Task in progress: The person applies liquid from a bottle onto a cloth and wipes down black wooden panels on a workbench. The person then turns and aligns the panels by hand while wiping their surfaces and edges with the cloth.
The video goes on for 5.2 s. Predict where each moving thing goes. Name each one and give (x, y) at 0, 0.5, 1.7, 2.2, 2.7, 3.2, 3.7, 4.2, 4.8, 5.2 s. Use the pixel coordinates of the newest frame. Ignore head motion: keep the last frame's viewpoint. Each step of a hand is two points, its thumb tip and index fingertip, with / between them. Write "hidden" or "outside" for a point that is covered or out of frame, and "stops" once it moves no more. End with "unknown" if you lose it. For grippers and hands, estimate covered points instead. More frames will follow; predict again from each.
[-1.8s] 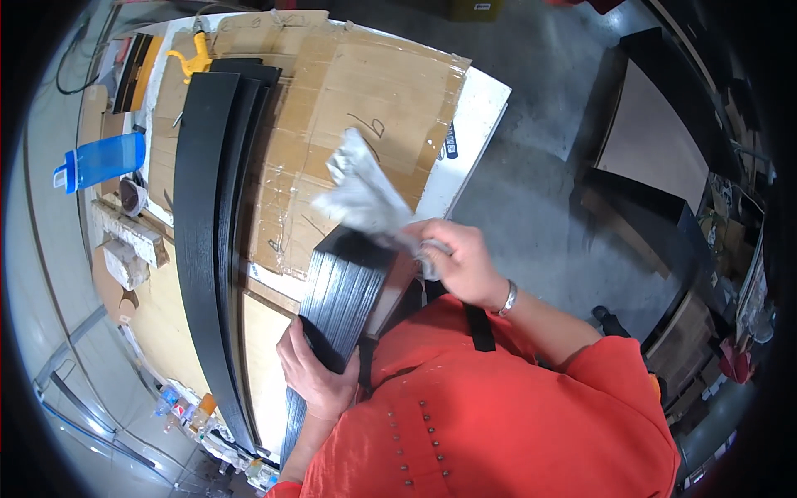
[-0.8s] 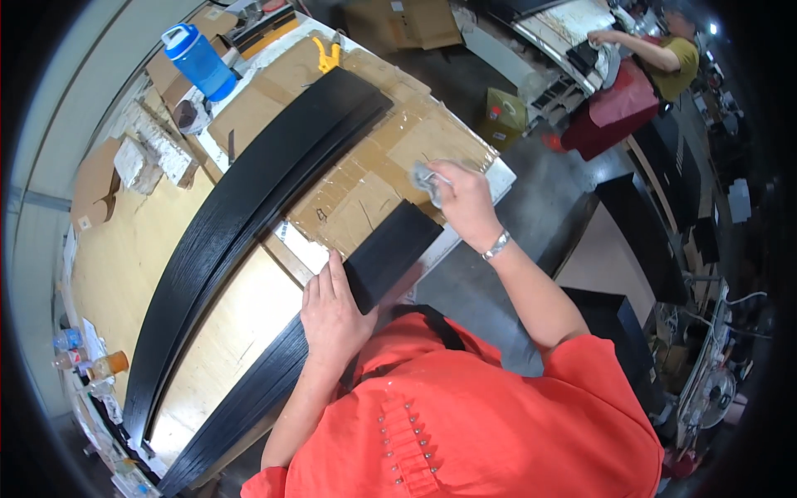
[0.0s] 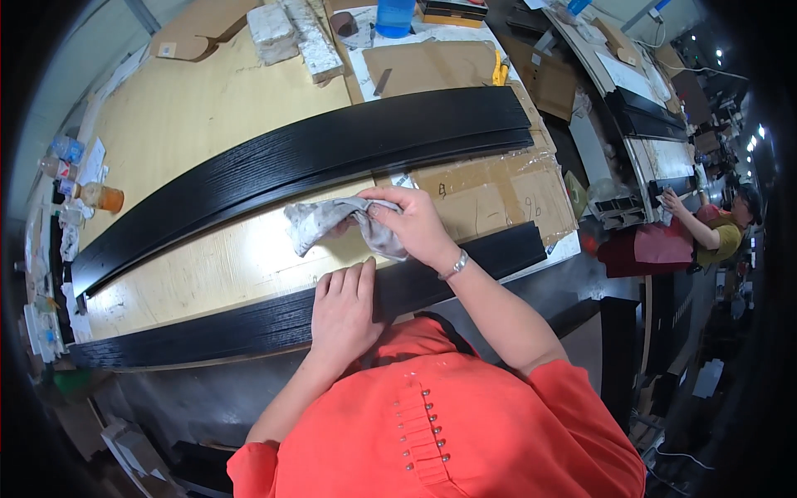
stained white cloth: (342, 222) (343, 229) (438, 241) (450, 254) (199, 329) (148, 333) (114, 359) (150, 316) (80, 336) (85, 307)
stack of long black wooden panels: (326, 314) (334, 304) (379, 295) (333, 305) (280, 321) (234, 326) (224, 323) (218, 315) (156, 339) (157, 344)
left hand: (380, 318)/(370, 260) (376, 306)/(365, 251) (424, 262)/(447, 246) (458, 301)/(478, 259) (227, 347)/(209, 324) (163, 342)/(153, 330) (122, 364)/(115, 358) (161, 338)/(144, 321) (86, 349)/(80, 341) (78, 314)/(73, 304)
right hand: (369, 214)/(356, 198) (468, 292)/(459, 236) (494, 265)/(497, 228) (501, 264)/(504, 225) (397, 318)/(384, 266) (343, 324)/(329, 286) (350, 318)/(334, 280) (355, 314)/(329, 267) (182, 359)/(158, 318) (175, 360)/(154, 328)

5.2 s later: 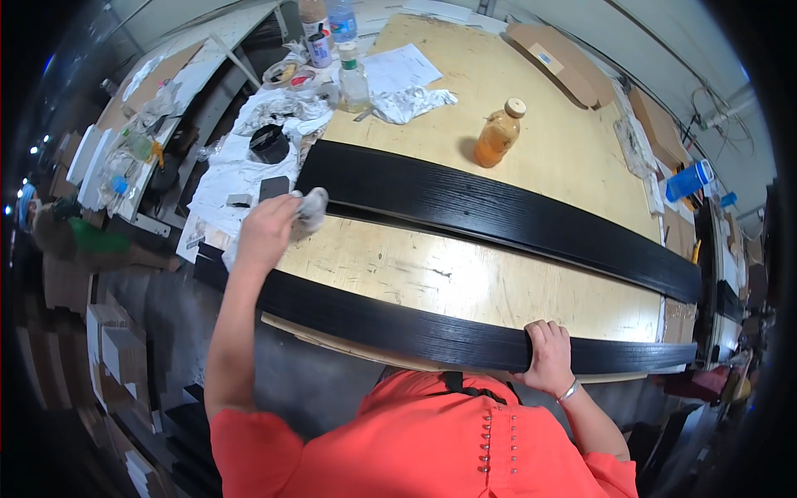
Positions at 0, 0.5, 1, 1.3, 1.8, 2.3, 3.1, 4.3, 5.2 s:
stained white cloth: (299, 214) (341, 231) stops
stack of long black wooden panels: (479, 345) (484, 346) (548, 348) (567, 345) (574, 344) (586, 330) (582, 330) (569, 360) (521, 371)
left hand: (297, 218)/(302, 198) (487, 373)/(504, 330) (477, 360)/(492, 315) (463, 358)/(483, 312) (501, 364)/(537, 311) (496, 345)/(519, 293) (521, 324)/(527, 289) (533, 327)/(508, 342) (565, 347)/(526, 346)
right hand: (515, 371)/(528, 333) (514, 367)/(528, 342) (489, 357)/(502, 328) (526, 358)/(547, 324) (529, 357)/(541, 333) (556, 355)/(569, 342) (560, 347)/(547, 340) (587, 371)/(565, 371) (583, 399)/(599, 372)

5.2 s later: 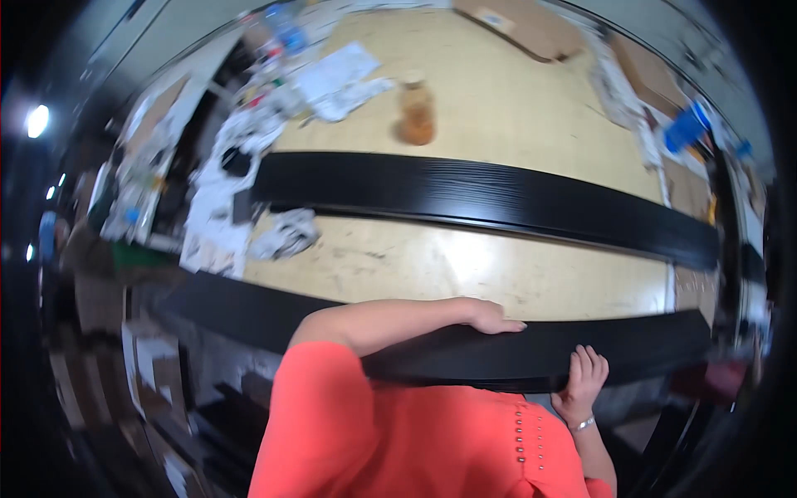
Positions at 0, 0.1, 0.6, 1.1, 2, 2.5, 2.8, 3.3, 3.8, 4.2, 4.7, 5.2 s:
stained white cloth: (285, 234) (285, 234) (285, 234) (285, 234) (285, 234) (295, 239) (299, 287) (284, 291) (232, 283) (230, 283) (229, 285) (320, 252)
stack of long black wooden panels: (479, 354) (473, 356) (480, 349) (484, 353) (468, 327) (452, 324) (442, 320) (440, 317) (438, 317) (439, 318) (439, 319) (518, 319)
left hand: (526, 326)/(490, 326) (526, 325)/(490, 323) (522, 316)/(490, 318) (516, 324)/(497, 322) (359, 258)/(347, 238) (293, 264)/(291, 252) (317, 314)/(305, 284) (297, 314)/(301, 297) (265, 295)/(252, 278) (272, 292)/(253, 278) (270, 296)/(255, 285) (287, 233)/(300, 222)
right hand: (559, 386)/(573, 354) (562, 382)/(576, 350) (568, 369)/(576, 338) (576, 353)/(572, 323) (512, 350)/(524, 302) (515, 349)/(531, 305) (522, 350)/(532, 306) (522, 346)/(534, 300) (516, 346)/(531, 301) (515, 347)/(529, 301) (514, 345)/(527, 300) (439, 332)/(449, 294)

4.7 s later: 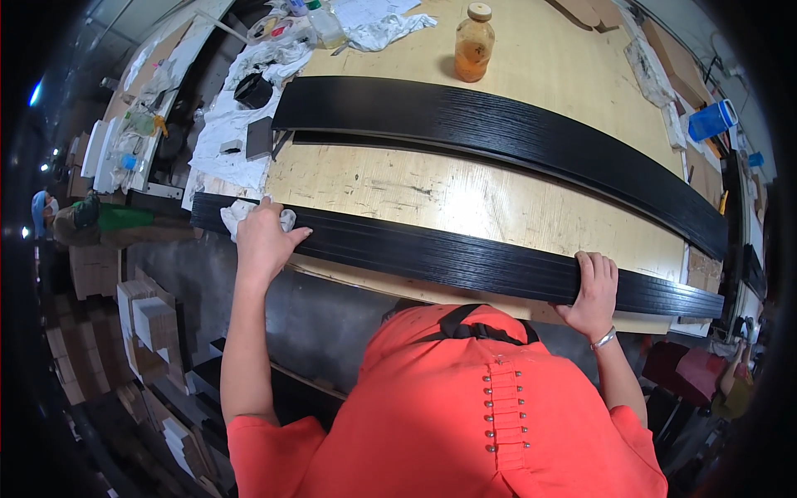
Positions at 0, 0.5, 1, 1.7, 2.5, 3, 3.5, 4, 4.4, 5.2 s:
stained white cloth: (249, 217) (371, 177) (449, 147) (522, 155) (439, 158) (442, 159) (506, 185) (473, 160) (452, 184) (452, 184)
stack of long black wooden panels: (486, 265) (566, 272) (570, 260) (575, 234) (510, 274) (515, 272) (513, 274) (515, 272) stops
plastic bottle of amber liquid: (473, 44) (473, 44) (473, 44) (473, 44) (473, 44) (473, 44) (473, 44) (473, 44) (473, 44) (449, 42)
left hand: (298, 230)/(281, 217) (337, 152)/(351, 142) (435, 127)/(440, 130) (453, 116)/(457, 105) (406, 176)/(410, 165) (412, 172)/(400, 157) (465, 142)/(462, 149) (412, 120)/(411, 125) (401, 90)/(400, 77) (438, 63)/(451, 25)
right hand: (558, 300)/(579, 254) (487, 279)/(503, 238) (492, 263)/(505, 233) (482, 237)/(497, 207) (506, 282)/(513, 253) (507, 282)/(514, 252) (505, 281)/(514, 253) (500, 281)/(517, 250) (504, 286)/(516, 253) (503, 286)/(513, 255)

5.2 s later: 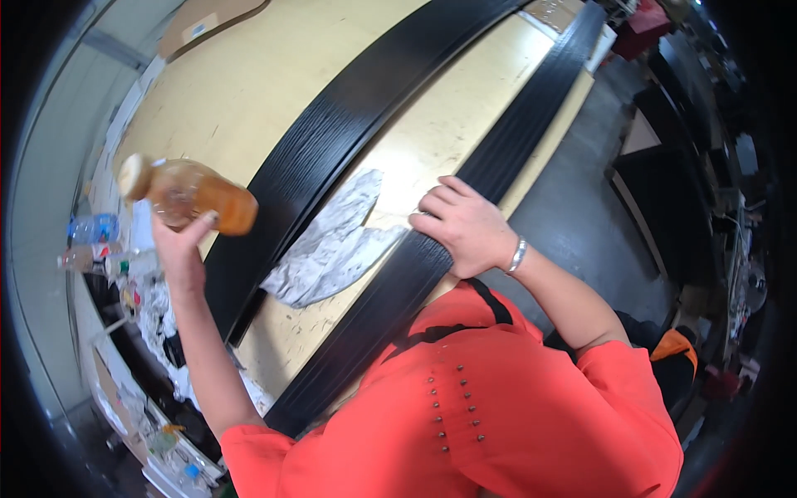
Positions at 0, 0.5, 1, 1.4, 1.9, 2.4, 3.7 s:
stained white cloth: (330, 245) (330, 245) (330, 245) (330, 245) (330, 245) (330, 245) (299, 284)
plastic bottle of amber liquid: (193, 195) (306, 301) (298, 303) (301, 300) (303, 319) (221, 277) (198, 198)
left hand: (209, 215)/(181, 177) (305, 327)/(289, 291) (299, 331)/(277, 296) (302, 329)/(279, 296) (300, 345)/(281, 318) (241, 286)/(208, 253) (273, 327)/(264, 318)

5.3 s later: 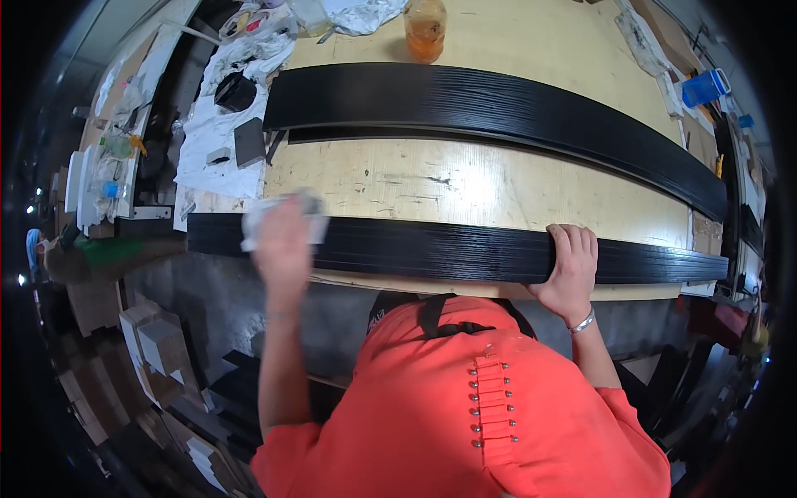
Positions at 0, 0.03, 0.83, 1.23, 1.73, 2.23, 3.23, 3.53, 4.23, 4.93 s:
stained white cloth: (285, 220) (259, 226) (183, 238) (190, 241) (213, 245) (223, 244) (227, 239) (227, 248) (213, 243) (206, 224)
stack of long black wooden panels: (498, 254) (497, 253) (385, 238) (340, 235) (348, 234) (355, 234) (357, 234) (356, 236) (347, 241) (341, 241)
left hand: (304, 220)/(306, 199) (296, 222)/(298, 201) (185, 234)/(184, 223) (199, 240)/(200, 226) (214, 253)/(202, 245) (219, 252)/(212, 244) (222, 242)/(219, 237) (216, 251)/(212, 248) (206, 243)/(203, 244) (204, 231)/(202, 216)
right hand: (532, 272)/(552, 228) (531, 272)/(550, 228) (386, 274)/(385, 208) (341, 265)/(328, 205) (355, 264)/(335, 206) (364, 266)/(342, 204) (366, 268)/(347, 206) (368, 269)/(342, 206) (356, 269)/(335, 211) (348, 270)/(329, 211)

